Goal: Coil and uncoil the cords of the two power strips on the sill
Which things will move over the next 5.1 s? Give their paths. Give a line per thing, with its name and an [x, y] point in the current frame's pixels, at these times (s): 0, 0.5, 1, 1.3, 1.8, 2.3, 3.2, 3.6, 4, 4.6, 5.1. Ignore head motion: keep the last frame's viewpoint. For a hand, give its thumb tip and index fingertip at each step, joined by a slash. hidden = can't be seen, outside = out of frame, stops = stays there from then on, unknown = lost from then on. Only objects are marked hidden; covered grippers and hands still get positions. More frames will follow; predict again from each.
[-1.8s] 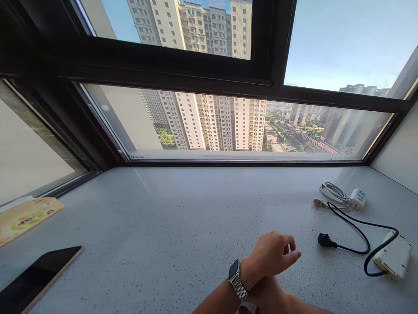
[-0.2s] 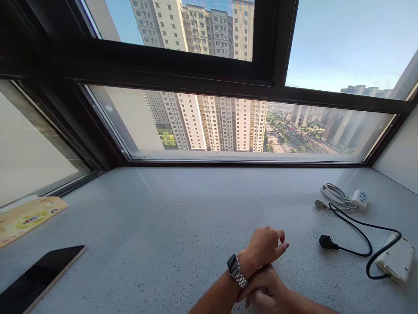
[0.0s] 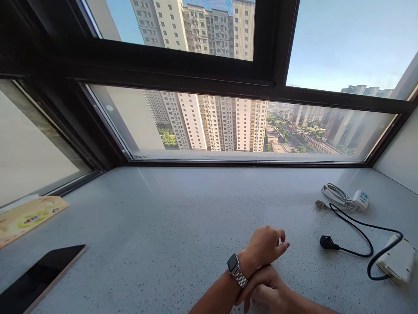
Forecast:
left hand: [289, 245]/[285, 245] [290, 243]/[286, 245] [290, 244]/[286, 246] [290, 244]/[286, 246] [287, 238]/[284, 241] [293, 243]/[290, 246] [294, 233]/[288, 241] [296, 235]/[289, 245] [295, 236]/[287, 245] [293, 234]/[286, 244] [288, 225]/[282, 236]
right hand: [247, 297]/[241, 312] [251, 289]/[238, 305] [249, 288]/[239, 305] [249, 290]/[239, 305] [245, 293]/[235, 309] [249, 296]/[239, 311] stops

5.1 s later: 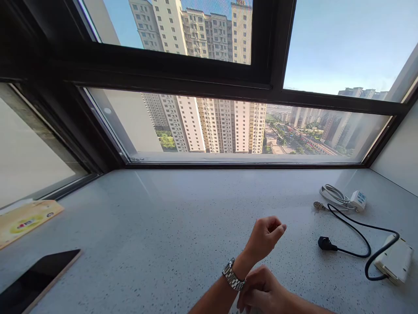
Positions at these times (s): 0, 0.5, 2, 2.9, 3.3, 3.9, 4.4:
left hand: [286, 226]/[280, 237] [291, 235]/[283, 245] [292, 238]/[284, 247] [293, 241]/[285, 250] [293, 241]/[285, 250] [281, 225]/[276, 235] [295, 247]/[291, 233]
right hand: [246, 300]/outside [250, 301]/[242, 312] [244, 301]/[243, 311] [243, 301]/[244, 309] [245, 300]/[243, 308] [285, 252]/[284, 252] [291, 230]/[291, 218]

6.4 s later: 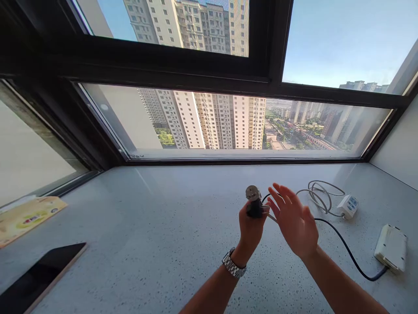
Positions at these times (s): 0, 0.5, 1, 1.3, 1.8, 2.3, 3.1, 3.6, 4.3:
large cream power strip with black cord: [391, 247] [385, 247] [383, 246] [386, 244] [374, 245] [338, 240] [323, 278] [308, 271] [286, 261]
small white and blue power strip with grey cord: [347, 207] [339, 212] [332, 217] [329, 224] [321, 233] [328, 208] [323, 207] [319, 211] [321, 214]
left hand: [270, 204]/[264, 208] [186, 182]/[177, 205] [167, 185]/[151, 214] [283, 205]/[269, 219] [252, 189]/[240, 204] [90, 187]/[98, 209] [273, 199]/[267, 214] [266, 210]/[259, 215] [256, 204]/[235, 215]
right hand: [307, 203]/[281, 187] [255, 237]/[259, 241] [286, 198]/[295, 207] [290, 193]/[285, 205] [249, 237]/[258, 237] [291, 196]/[289, 201] [290, 203]/[291, 215] [258, 228]/[265, 233] [275, 205]/[270, 193]

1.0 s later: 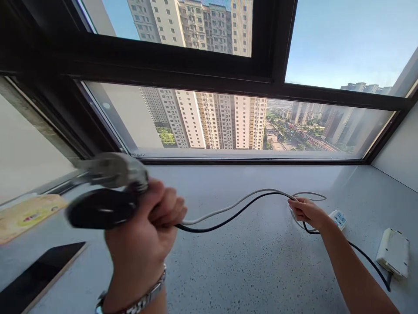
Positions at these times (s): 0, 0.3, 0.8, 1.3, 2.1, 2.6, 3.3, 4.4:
large cream power strip with black cord: [393, 253] [393, 249] [381, 250] [344, 245] [328, 284] [312, 276] [289, 265] [275, 255]
small white and blue power strip with grey cord: [337, 221] [334, 227] [325, 236] [332, 212] [327, 209] [322, 213] [326, 217] [266, 210]
left hand: [169, 185]/[152, 214] [285, 206]/[270, 220] [254, 190]/[241, 205] [92, 186]/[99, 208] [275, 201]/[269, 215] [268, 211]/[260, 216] [258, 205]/[236, 216] [266, 227]/[266, 227]
right hand: [288, 199]/[297, 209] [293, 194]/[287, 206] [250, 238]/[259, 239] [292, 198]/[290, 202] [292, 204]/[293, 217] [260, 230]/[266, 235] [277, 207]/[271, 194] [274, 217]/[274, 222]

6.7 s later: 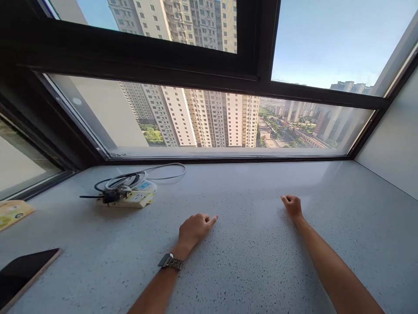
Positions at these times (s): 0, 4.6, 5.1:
right hand: [282, 196]/[290, 204] [240, 201]/[248, 214] [240, 198]/[248, 211]

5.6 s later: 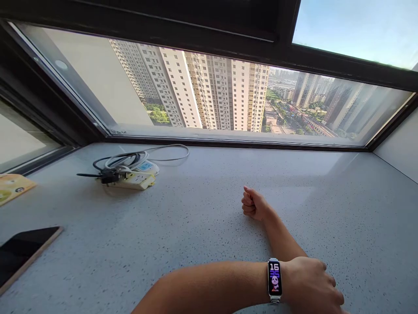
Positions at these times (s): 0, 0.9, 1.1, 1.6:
left hand: outside outside outside/[333, 313] outside/[334, 313]

